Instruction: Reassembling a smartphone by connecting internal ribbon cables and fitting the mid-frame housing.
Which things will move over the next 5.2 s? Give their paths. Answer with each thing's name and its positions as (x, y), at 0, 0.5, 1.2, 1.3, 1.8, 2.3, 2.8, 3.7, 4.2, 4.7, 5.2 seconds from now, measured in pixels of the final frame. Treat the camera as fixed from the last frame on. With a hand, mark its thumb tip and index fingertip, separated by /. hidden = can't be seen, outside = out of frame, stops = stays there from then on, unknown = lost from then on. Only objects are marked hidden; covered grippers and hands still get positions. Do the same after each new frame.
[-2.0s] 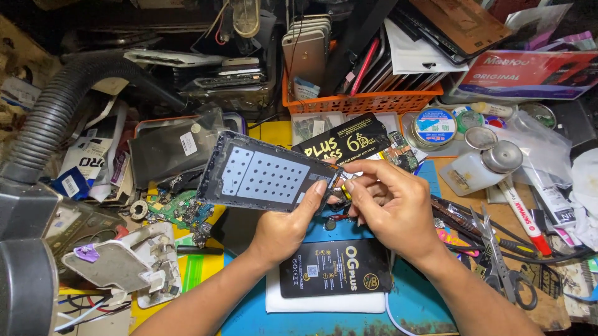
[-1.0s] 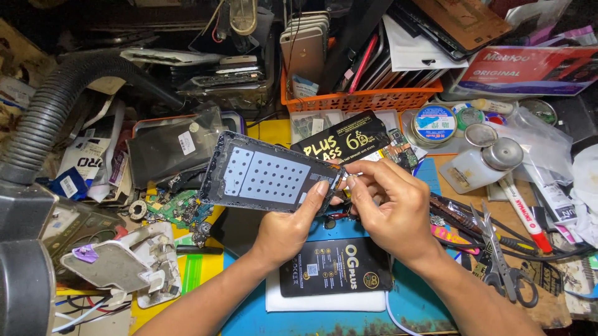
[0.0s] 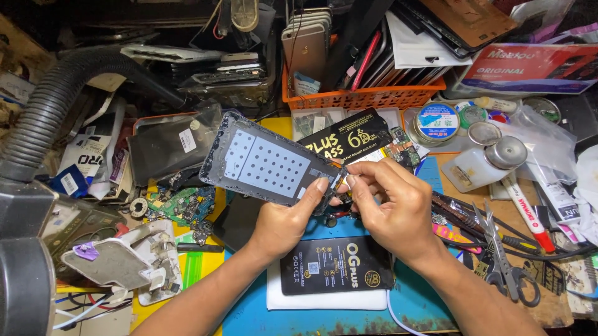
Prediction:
dark phone back cover with dotted gray pad: (270, 166) (272, 158) (274, 158) (269, 157) (275, 155) (289, 160) (303, 166) (301, 168) (305, 168) (307, 173) (309, 173)
left hand: (324, 188)/(335, 195) (324, 177)/(326, 176) (321, 180)/(330, 168) (322, 180)/(326, 149) (313, 174)/(320, 147) (319, 180)/(325, 161) (328, 188)/(332, 177) (323, 185)/(323, 167) (327, 191)/(326, 175) (326, 189)/(328, 186) (327, 191)/(330, 179)
right hand: (353, 175)/(347, 171) (353, 174)/(341, 169) (387, 156)/(385, 142) (369, 167)/(367, 161) (358, 183)/(357, 190) (348, 187)/(343, 175) (350, 180)/(343, 168) (348, 177)/(339, 173) (355, 176)/(350, 168) (361, 183)/(356, 153) (354, 178)/(344, 179)

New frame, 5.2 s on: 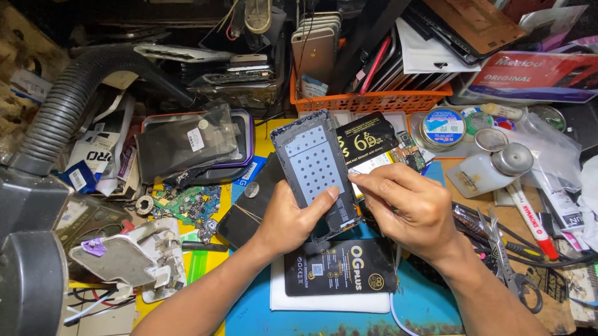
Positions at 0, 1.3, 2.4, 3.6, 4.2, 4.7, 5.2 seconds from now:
dark phone back cover with dotted gray pad: (316, 174) (322, 183) (335, 207) (326, 218) (336, 221) (333, 239) (320, 178)
left hand: (333, 192)/(336, 181) (338, 199)/(342, 191) (346, 204)/(347, 211) (332, 182)/(340, 202) (343, 193)/(351, 204) (349, 214)/(362, 174) (298, 161)/(347, 170)
right hand: (362, 180)/(351, 181) (421, 139)/(420, 131) (371, 175)/(364, 168) (377, 177)/(371, 167) (360, 182)/(356, 183) (358, 191)/(355, 176) (392, 160)/(379, 153)

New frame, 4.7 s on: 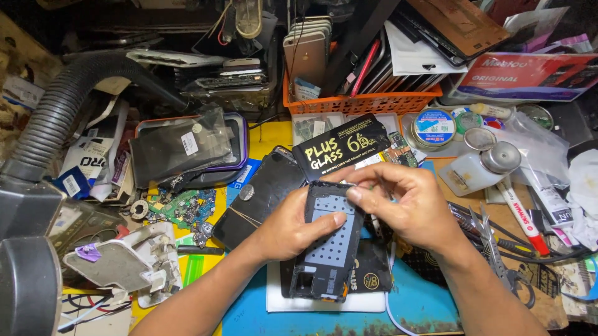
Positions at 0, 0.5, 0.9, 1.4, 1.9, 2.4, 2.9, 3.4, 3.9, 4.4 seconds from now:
dark phone back cover with dotted gray pad: (327, 239) (313, 179) (262, 181) (266, 173) (261, 180) (264, 180) (263, 173) stops
thin metal pry tool with blue handle: hidden (401, 202) (373, 232) (381, 209) hidden hidden hidden hidden (356, 207) (370, 209)
left hand: (342, 214)/(354, 175) (291, 163)/(340, 171) (314, 183)/(338, 181) (317, 181)/(337, 192) (316, 188)/(335, 187) (318, 184)/(337, 196) (310, 180)/(315, 167) (312, 180)/(317, 167) (315, 183)/(314, 159) (316, 190)/(317, 168)
right hand: (350, 191)/(348, 177) (384, 160)/(371, 153) (365, 175)/(348, 154) (390, 165)/(381, 151) (345, 194)/(338, 182) (342, 194)/(337, 185) (341, 190)/(336, 172) (342, 187)/(329, 183) (344, 191)/(337, 183) (370, 179)/(365, 163)

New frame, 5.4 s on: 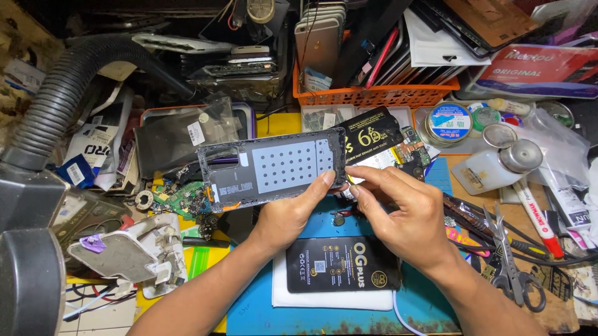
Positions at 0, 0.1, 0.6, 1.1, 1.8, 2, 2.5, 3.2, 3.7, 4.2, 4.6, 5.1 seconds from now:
thin metal pry tool with blue handle: hidden hidden hidden hidden hidden hidden (383, 210) hidden hidden hidden hidden (360, 187)
left hand: (326, 179)/(329, 158) (326, 178)/(329, 157) (322, 175)/(325, 159) (325, 177)/(328, 158) (323, 176)/(327, 153) (325, 182)/(328, 160) (325, 183)/(326, 162) (328, 177)/(338, 163) (324, 176)/(331, 159) (328, 180)/(333, 160) (326, 176)/(328, 157) (329, 178)/(341, 164)
right hand: (356, 186)/(348, 170) (357, 185)/(348, 172) (355, 188)/(341, 184) (357, 185)/(345, 175) (358, 184)/(343, 182) (357, 185)/(344, 182) (388, 178)/(382, 167) (358, 184)/(348, 179) (357, 184)/(347, 175) (357, 185)/(346, 180) (358, 184)/(349, 172) (360, 189)/(350, 180)

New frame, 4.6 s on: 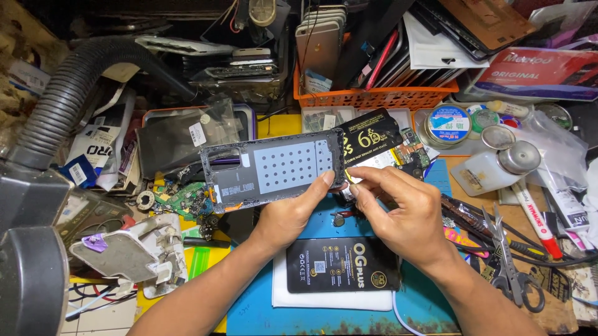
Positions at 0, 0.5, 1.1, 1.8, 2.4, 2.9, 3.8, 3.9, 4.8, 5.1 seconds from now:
dark phone back cover with dotted gray pad: (274, 172) (280, 174) (276, 174) (277, 179) (274, 175) (277, 180) (276, 173) (275, 173) (273, 180) (278, 187)
left hand: (326, 177)/(328, 158) (329, 178)/(341, 165) (326, 179)/(332, 161) (326, 181)/(334, 162) (326, 182)/(330, 157) (330, 185)/(334, 162) (327, 178)/(334, 164) (329, 179)/(337, 173) (326, 187)/(331, 172) (330, 185)/(335, 159)

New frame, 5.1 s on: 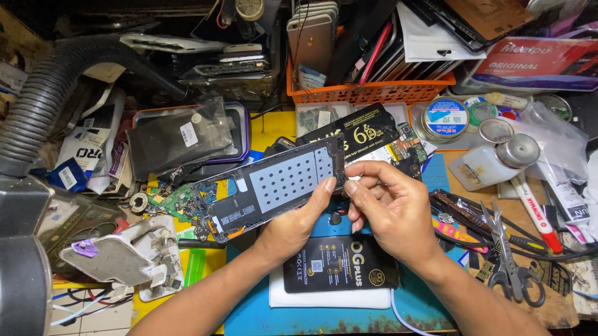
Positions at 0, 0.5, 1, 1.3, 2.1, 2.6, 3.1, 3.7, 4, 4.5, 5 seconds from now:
dark phone back cover with dotted gray pad: (271, 187) (275, 192) (270, 184) (271, 186) (271, 157) (274, 141) (276, 139) (278, 138) (278, 138) (272, 140) (269, 139)
left hand: (324, 183)/(329, 157) (326, 184)/(333, 162) (324, 185)/(325, 161) (326, 186)/(326, 161) (323, 179)/(329, 197) (325, 181)/(328, 189) (323, 179)/(328, 186) (326, 185)/(332, 191) (323, 187)/(330, 190) (323, 180)/(327, 180) (319, 175)/(322, 175)

